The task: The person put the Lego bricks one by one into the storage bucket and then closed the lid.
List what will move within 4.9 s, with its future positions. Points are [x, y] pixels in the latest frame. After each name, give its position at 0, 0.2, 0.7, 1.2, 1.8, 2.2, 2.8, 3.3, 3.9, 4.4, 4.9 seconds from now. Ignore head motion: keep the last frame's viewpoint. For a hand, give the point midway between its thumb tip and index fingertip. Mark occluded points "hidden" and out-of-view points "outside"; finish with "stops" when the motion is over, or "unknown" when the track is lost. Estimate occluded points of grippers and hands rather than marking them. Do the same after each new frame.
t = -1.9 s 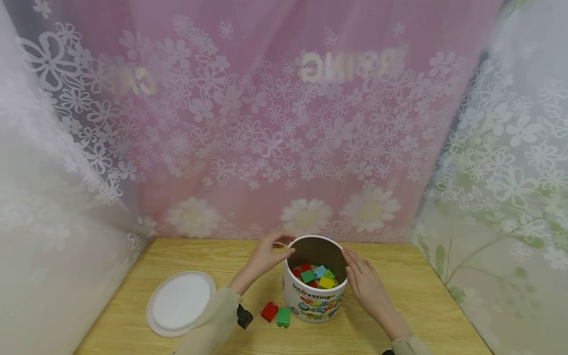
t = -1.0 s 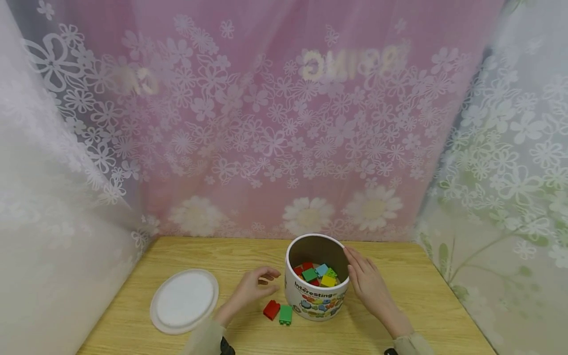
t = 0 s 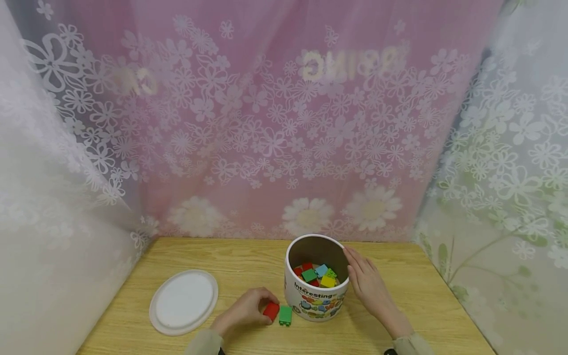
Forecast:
red Lego brick: [271, 311] [270, 307] [263, 283] [262, 265] [271, 251] [290, 247] [310, 246] [318, 253] [321, 266] stops
left hand: [281, 313] [280, 309] [275, 282] [274, 265] [282, 253] [301, 248] [321, 248] [328, 253] [329, 248] [324, 242] [307, 244]

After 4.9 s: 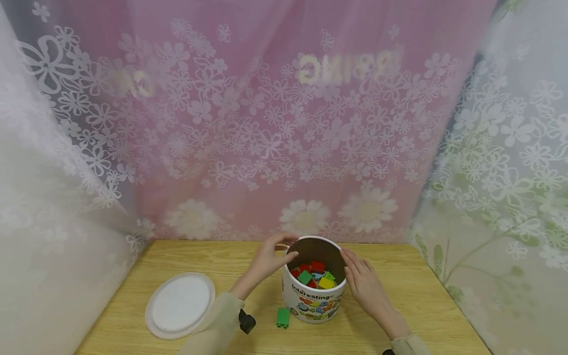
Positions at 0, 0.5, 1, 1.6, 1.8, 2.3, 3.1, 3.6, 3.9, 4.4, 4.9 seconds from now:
green Lego brick: [283, 318] [283, 318] [283, 318] [284, 316] [283, 316] [278, 306] [265, 263] [279, 251] [293, 249] [310, 251] [314, 255]
left hand: [304, 246] [287, 264] [287, 293] [292, 316] [292, 318] [286, 306] [275, 262] [289, 251] [302, 249] [318, 251] [324, 256]

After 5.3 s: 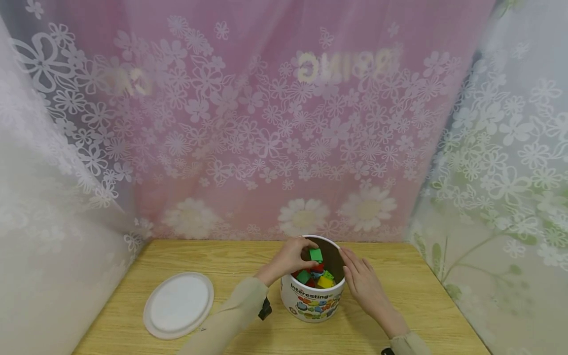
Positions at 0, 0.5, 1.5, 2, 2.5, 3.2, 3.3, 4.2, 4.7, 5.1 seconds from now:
green Lego brick: [316, 255] [312, 279] stops
left hand: [324, 256] [324, 249] [312, 247] [292, 243] [256, 247] [205, 267] [195, 272] [153, 297] stops
right hand: [347, 260] [347, 260] [342, 261] [324, 257] [290, 260] [251, 269] [247, 272] [230, 286] [223, 294] [222, 295]

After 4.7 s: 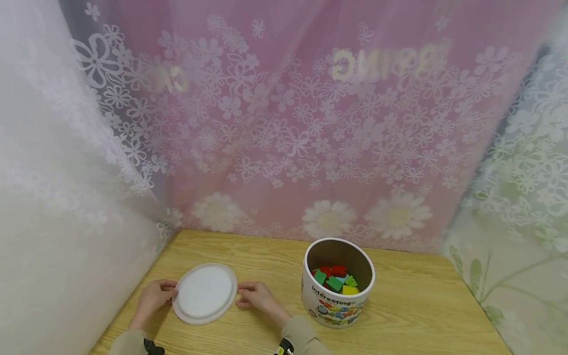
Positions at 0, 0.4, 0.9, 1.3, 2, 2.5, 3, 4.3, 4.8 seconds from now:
round white bucket lid: [204, 293] [205, 294] [208, 292] [212, 283] [224, 264] [239, 248] [264, 240] [321, 245] [332, 247]
left hand: [184, 287] [183, 287] [186, 283] [190, 276] [200, 255] [215, 238] [239, 229] [294, 230] [302, 235]
right hand: [245, 289] [244, 290] [247, 286] [250, 276] [264, 255] [280, 242] [304, 237] [362, 245] [374, 250]

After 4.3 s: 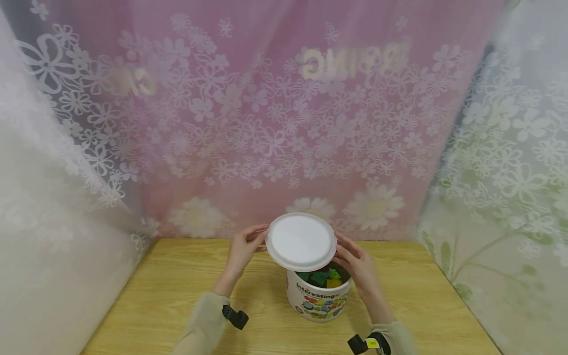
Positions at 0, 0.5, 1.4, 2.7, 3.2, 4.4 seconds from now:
round white bucket lid: [301, 242] [311, 243] [315, 237] [317, 236] [317, 245] [321, 260]
left hand: [274, 230] [283, 234] [285, 230] [288, 225] [291, 233] [297, 248]
right hand: [341, 239] [352, 242] [357, 239] [359, 236] [356, 243] [359, 257]

